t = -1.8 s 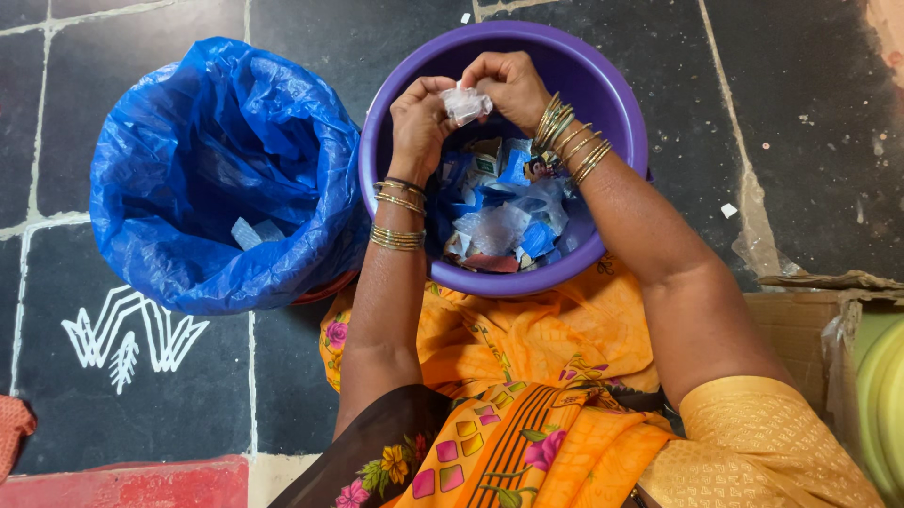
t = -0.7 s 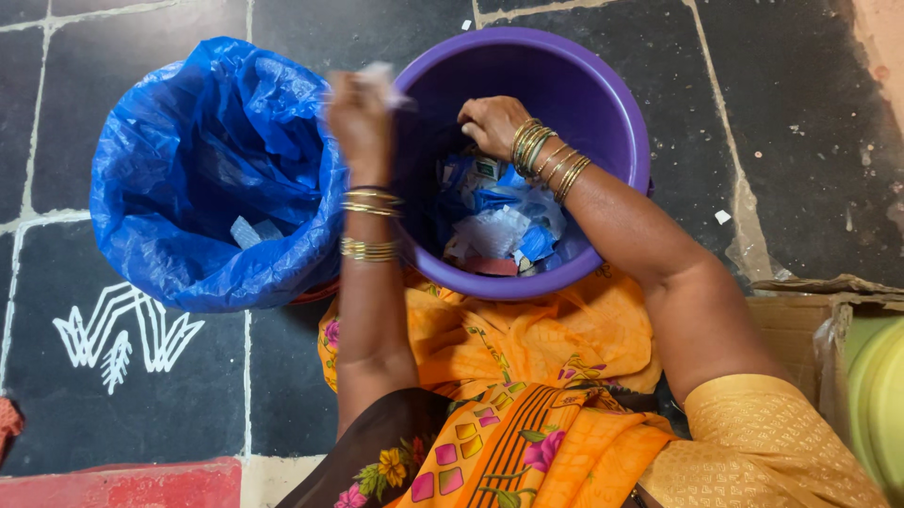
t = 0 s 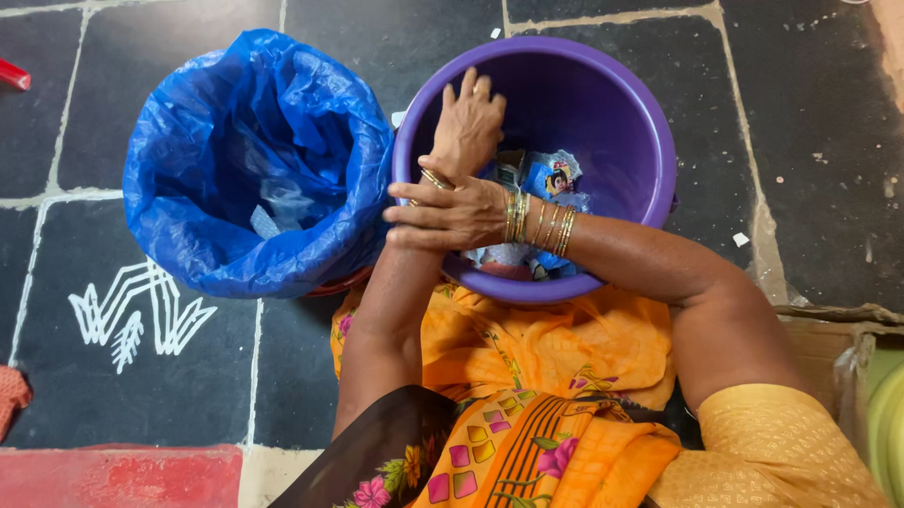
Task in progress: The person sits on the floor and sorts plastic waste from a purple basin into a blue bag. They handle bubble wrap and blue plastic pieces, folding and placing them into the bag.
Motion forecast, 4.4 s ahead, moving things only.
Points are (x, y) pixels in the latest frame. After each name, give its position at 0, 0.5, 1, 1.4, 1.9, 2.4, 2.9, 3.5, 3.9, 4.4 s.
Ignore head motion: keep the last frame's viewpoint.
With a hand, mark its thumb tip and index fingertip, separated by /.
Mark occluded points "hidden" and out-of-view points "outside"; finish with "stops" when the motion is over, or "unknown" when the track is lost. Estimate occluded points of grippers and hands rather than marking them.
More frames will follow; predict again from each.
small folded clear plastic piece: (306, 158) (331, 210) stops
bubble wrap sheet: (500, 254) (500, 254) (500, 254) (506, 248) (497, 174) (509, 95) (518, 81) (474, 74) (477, 86) (498, 84)
printed carton scrap with green label: hidden hidden hidden hidden hidden (517, 132) (526, 124) (522, 150) (486, 219) (486, 219)
left hand: (498, 131)/(494, 100) (486, 160)/(482, 143) (465, 186)/(463, 166) (467, 164)/(468, 160) (475, 98)/(472, 102) (487, 88)/(484, 90) (505, 127)/(496, 75) (432, 75)/(439, 78) (441, 76)/(443, 92) (457, 77)/(456, 88)
right hand: (421, 236)/(392, 234) (444, 211)/(415, 178) (467, 188)/(443, 113) (516, 253)/(507, 231) (510, 148)/(492, 143) (520, 81)/(536, 81) (527, 61)/(554, 86) (508, 106)/(525, 105) (524, 66)/(506, 69) (525, 69)/(520, 72)

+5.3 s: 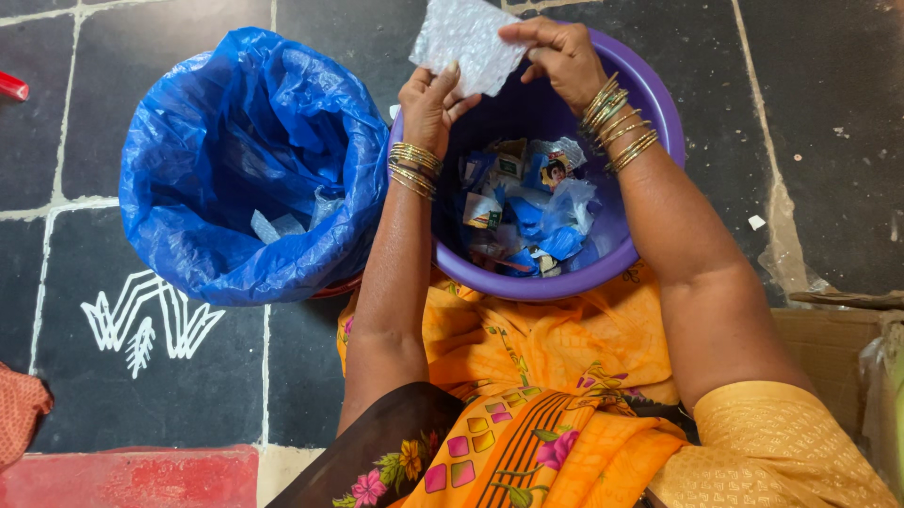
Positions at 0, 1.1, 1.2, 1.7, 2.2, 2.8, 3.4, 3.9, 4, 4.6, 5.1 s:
bubble wrap sheet: (468, 44) (484, 64) (491, 63) (494, 83) (492, 61) (490, 79) (499, 69) (491, 70) (490, 62) (482, 71) (487, 74)
left hand: (450, 64)/(455, 62) (447, 66)/(454, 81) (425, 57)/(444, 66) (478, 87)/(475, 75) (456, 61)/(433, 43) (485, 90)/(484, 89) (458, 64)/(491, 87) (445, 57)/(486, 55) (442, 56)/(477, 56) (457, 76)/(458, 60) (453, 70)/(462, 73)
right hand: (534, 52)/(505, 34) (513, 55)/(508, 54) (516, 47)/(511, 46) (531, 56)/(506, 55) (511, 62)/(512, 57) (495, 78)/(499, 72) (504, 49)/(494, 49) (515, 36)/(489, 16) (538, 17)/(495, 10) (500, 68)/(498, 59) (508, 65)/(498, 57)

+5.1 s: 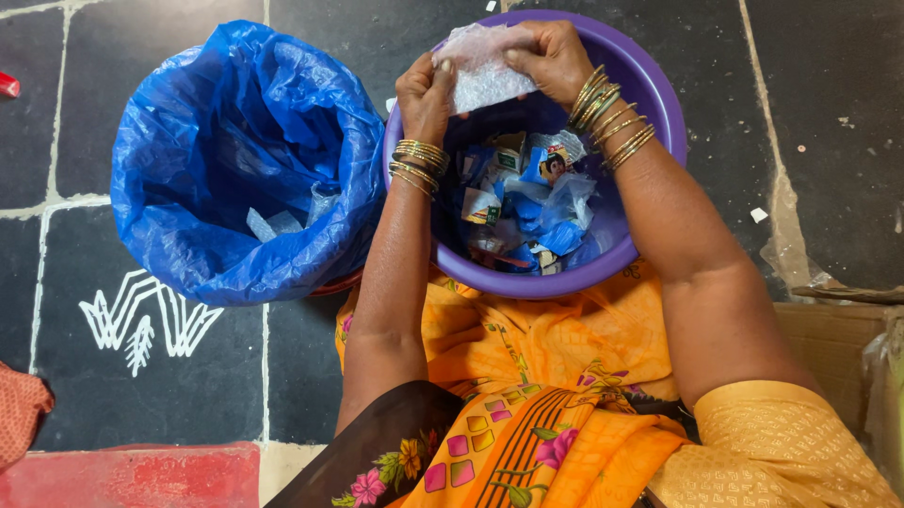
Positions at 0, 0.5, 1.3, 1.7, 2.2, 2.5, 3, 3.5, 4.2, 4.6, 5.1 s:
bubble wrap sheet: (484, 66) (484, 80) (492, 57) (478, 76) (490, 83) (478, 79) (479, 91) (477, 83) (451, 59) (276, 79) (329, 191)
left hand: (450, 63)/(459, 66) (440, 64)/(457, 68) (462, 56)/(430, 29) (475, 74)/(472, 59) (444, 59)/(464, 58) (475, 84)/(461, 56) (469, 79)/(462, 87) (481, 89)/(478, 81) (448, 73)/(441, 70) (305, 99)/(304, 75) (434, 52)/(410, 23)
right hand: (506, 58)/(496, 49) (527, 64)/(496, 63) (502, 60)/(503, 51) (488, 74)/(480, 59) (509, 62)/(486, 60) (489, 72)/(478, 50) (483, 86)/(486, 81) (483, 66)/(499, 73) (479, 80)/(486, 79) (494, 181)/(489, 168) (529, 227)/(526, 217)

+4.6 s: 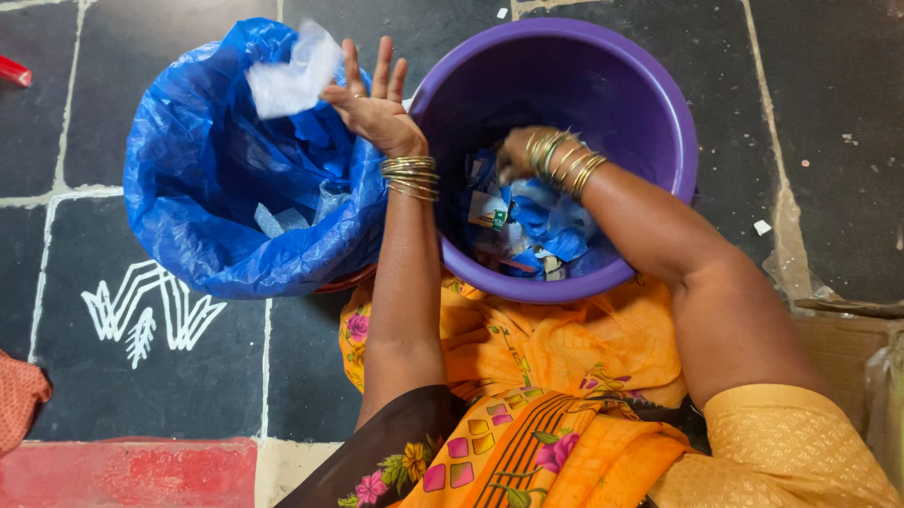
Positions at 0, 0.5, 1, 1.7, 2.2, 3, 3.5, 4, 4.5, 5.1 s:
bubble wrap sheet: (294, 75) (342, 188) (342, 188) hidden hidden hidden hidden hidden hidden hidden
torn blue plastic sheet: hidden hidden (505, 171) (492, 61) (494, 72) (491, 56) (521, 48) (501, 80) (516, 70) (519, 73)
left hand: (322, 96)/(320, 72) (452, 52)/(428, 23) (473, 62)/(472, 73) (468, 70)/(466, 70) (467, 65)/(464, 67) (464, 69)/(464, 73) (445, 61)/(442, 57) (514, 96)/(467, 25) (468, 95)/(464, 90) (504, 91)/(477, 58)
right hand: (504, 182)/(499, 168) (537, 228)/(534, 219) (507, 146)/(496, 136) (533, 28)/(524, 17) (546, 4)/(542, 3) (511, 67)/(509, 60) (564, 6)/(571, 14) (536, 24)/(526, 64) (570, 0)/(563, 12) (562, 6)/(559, 25)

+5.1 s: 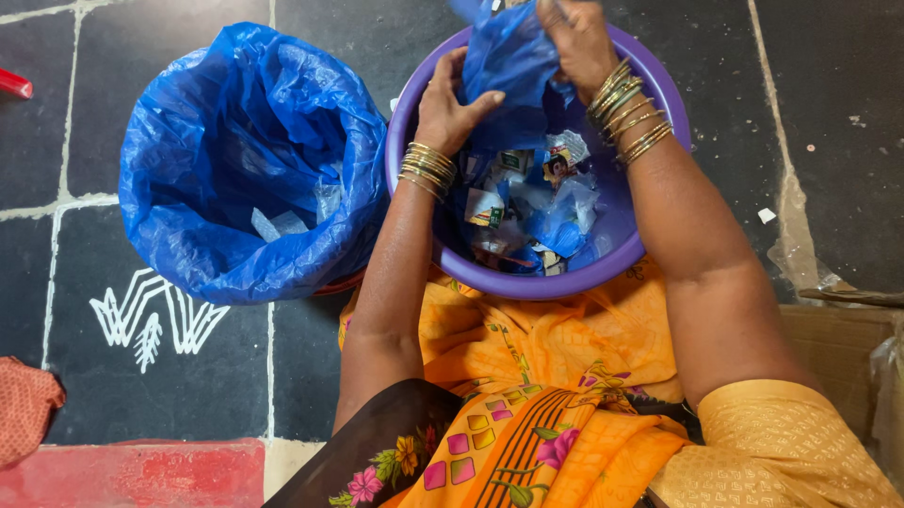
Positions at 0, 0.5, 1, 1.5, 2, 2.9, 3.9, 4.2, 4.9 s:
torn blue plastic sheet: (506, 71) (487, 78) (485, 80) (493, 80) (486, 79) (466, 74) (506, 78) (489, 62) (483, 77)
left hand: (491, 89)/(464, 56) (442, 74)/(451, 65) (443, 68)/(453, 61) (451, 73)/(447, 52) (458, 79)/(449, 59) (452, 71)/(447, 61) (456, 78)/(466, 68) (447, 76)/(444, 71) (442, 71)/(443, 68)
right hand: (546, 2)/(545, 20) outside (543, 3)/(546, 4) (535, 14)/(555, 18) (547, 0)/(543, 8) (505, 78)/(493, 55) (512, 51)/(517, 34) (546, 9)/(507, 32) (549, 3)/outside

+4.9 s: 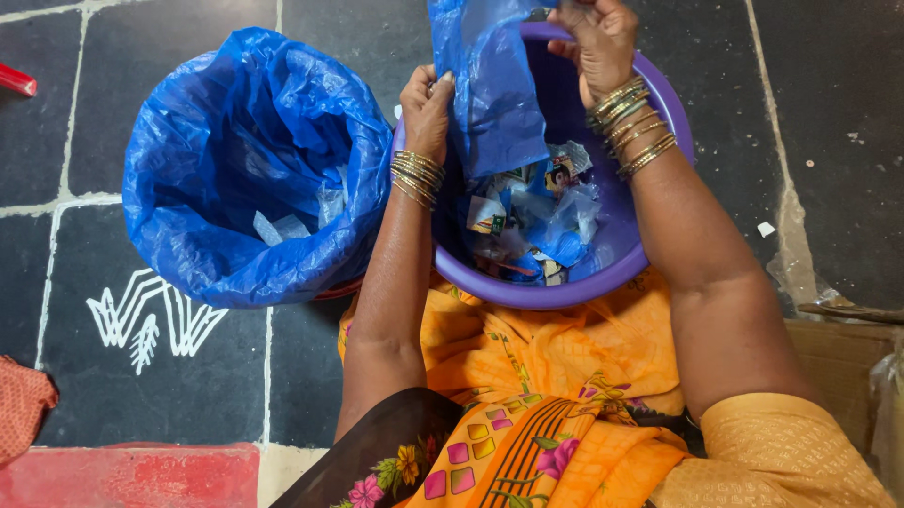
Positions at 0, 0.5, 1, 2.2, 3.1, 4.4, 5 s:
torn blue plastic sheet: (490, 82) (482, 93) (477, 87) (482, 77) (482, 101) (482, 86) (474, 79)
left hand: (449, 75)/(451, 72) (444, 68)/(458, 67) (466, 81)/(457, 61) (464, 86)/(456, 67) (473, 96)/(467, 77) (477, 91)/(471, 68) (453, 77)/(453, 68)
right hand: (558, 10)/outside (503, 98)/(496, 87) (509, 66)/(501, 40) (522, 56)/(512, 24) (499, 92)/(483, 62) (494, 89)/(488, 87) (502, 87)/(502, 29)

